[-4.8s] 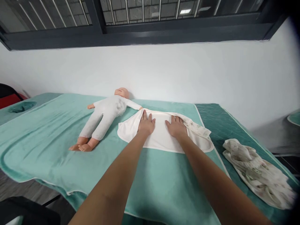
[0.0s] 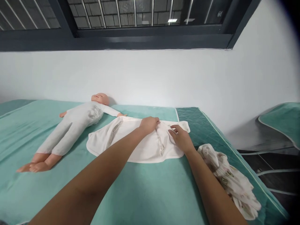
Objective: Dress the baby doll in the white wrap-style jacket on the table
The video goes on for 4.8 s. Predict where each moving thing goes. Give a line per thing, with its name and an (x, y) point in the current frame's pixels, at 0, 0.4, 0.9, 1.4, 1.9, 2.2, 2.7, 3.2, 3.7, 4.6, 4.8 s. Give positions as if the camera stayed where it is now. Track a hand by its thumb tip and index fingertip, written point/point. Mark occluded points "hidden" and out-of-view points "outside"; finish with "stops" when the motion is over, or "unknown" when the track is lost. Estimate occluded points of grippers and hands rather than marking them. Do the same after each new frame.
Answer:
white patterned baby jacket: (140, 140) (139, 140) (138, 141) (138, 141) (142, 142) (146, 141) (145, 140) (146, 140) (146, 139) (144, 140) (141, 142)
left hand: (159, 121)/(159, 122) (160, 118)/(158, 114) (110, 155)/(113, 150) (105, 166)/(111, 159) (88, 157)/(91, 151) (93, 138)/(91, 135) (85, 138)/(86, 131) (95, 140)/(98, 138) (103, 147)/(104, 146) (96, 152)/(99, 148) (69, 160)/(73, 154)
right hand: (170, 130)/(170, 128) (170, 130)/(171, 125) (168, 135)/(167, 132) (128, 137)/(127, 135) (117, 132)/(119, 129) (119, 132)/(121, 127) (119, 132)/(120, 122) (118, 132)/(117, 123) (118, 131)/(119, 119) (114, 153)/(116, 142) (110, 158)/(111, 146)

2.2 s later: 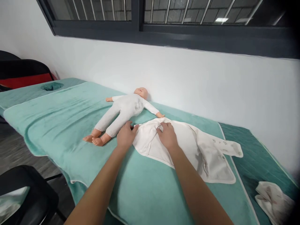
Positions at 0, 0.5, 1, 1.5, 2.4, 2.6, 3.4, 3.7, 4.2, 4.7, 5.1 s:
baby doll with white cloth body: (127, 107) (127, 107) (127, 107) (127, 107) (127, 107) (127, 107) (125, 105) (136, 98) (192, 135) (193, 138) (193, 140)
left hand: (137, 126)/(134, 123) (132, 124)/(134, 119) (141, 129)/(143, 128) (148, 138)/(147, 138) (144, 142)/(145, 138) (127, 142)/(129, 137) (117, 105)/(121, 112) (127, 95)/(133, 103) (189, 141)/(186, 134) unknown
right hand: (159, 128)/(160, 124) (158, 128)/(160, 118) (158, 128)/(158, 119) (159, 127)/(161, 115) (158, 148)/(158, 137) (158, 153)/(157, 141) (136, 93)/(139, 95) (149, 78)/(156, 83) (200, 110)/(202, 108) (201, 111)/(203, 109) (159, 121)/(159, 115)

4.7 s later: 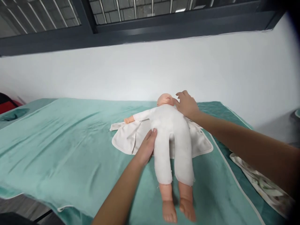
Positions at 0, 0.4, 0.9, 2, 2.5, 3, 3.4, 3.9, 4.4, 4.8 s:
baby doll with white cloth body: (170, 125) (170, 127) (172, 123) (170, 126) (170, 128) (163, 128) (156, 128) stops
white patterned baby jacket: (162, 136) (161, 136) (163, 137) (162, 136) (165, 134) (169, 134) (168, 136) (168, 135) (169, 136) (165, 132)
right hand: (172, 98)/(174, 96) (137, 119)/(137, 113) (137, 118)/(138, 115) (142, 112)/(141, 109) (189, 113)/(189, 114) unknown

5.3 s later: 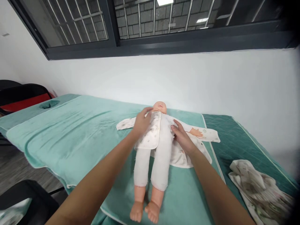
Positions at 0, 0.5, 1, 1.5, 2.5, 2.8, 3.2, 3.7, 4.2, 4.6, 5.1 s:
baby doll with white cloth body: (158, 133) (158, 133) (158, 133) (154, 129) (151, 129) (152, 130) (155, 133) stops
white patterned baby jacket: (165, 137) (165, 137) (165, 137) (164, 137) (165, 134) (165, 132) (158, 131) stops
left hand: (150, 113)/(153, 109) (129, 128)/(127, 120) (153, 114)/(153, 106) (185, 128)/(189, 126) (176, 125)/(179, 123) (177, 126)/(179, 122) (173, 119)/(177, 116) (150, 116)/(153, 114) (134, 155)/(137, 147) (137, 152)/(140, 146) (135, 150)/(137, 150)
right hand: (172, 125)/(173, 119) (171, 125)/(173, 119) (197, 123)/(194, 126) (207, 138)/(203, 136) unknown

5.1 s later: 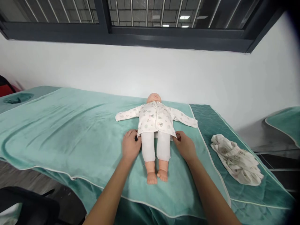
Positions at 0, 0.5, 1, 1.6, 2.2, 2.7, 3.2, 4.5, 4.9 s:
left hand: (139, 136)/(140, 136) (135, 136)/(138, 138) (137, 136)/(140, 135) (136, 137)/(138, 135) (134, 139)/(138, 135) (140, 116)/(142, 118) (150, 110)/(148, 111) unknown
right hand: (174, 137)/(174, 135) (178, 137)/(176, 131) (176, 137)/(174, 128) (156, 105)/(154, 107) (176, 110)/(173, 112) (174, 119)/(173, 120) (174, 113)/(174, 115) (182, 112)/(180, 111) (185, 114)/(183, 110)

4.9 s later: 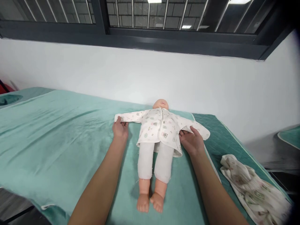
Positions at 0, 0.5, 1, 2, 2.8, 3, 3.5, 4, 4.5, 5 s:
left hand: (120, 117)/(119, 116) (115, 118)/(114, 117) (114, 119)/(108, 118) (140, 146)/(141, 144) (139, 146)/(142, 139) (141, 147)/(146, 140) (150, 139)/(152, 134) (131, 129)/(132, 131) (131, 130)/(124, 127) (127, 139)/(119, 132)
right hand: (189, 127)/(186, 123) (197, 128)/(194, 124) (215, 132)/(219, 129) (183, 155)/(181, 146) (184, 157)/(180, 146) (180, 153)/(175, 143) (170, 144)/(165, 140) (183, 141)/(181, 142) (193, 143)/(197, 141) (213, 180)/(213, 170)

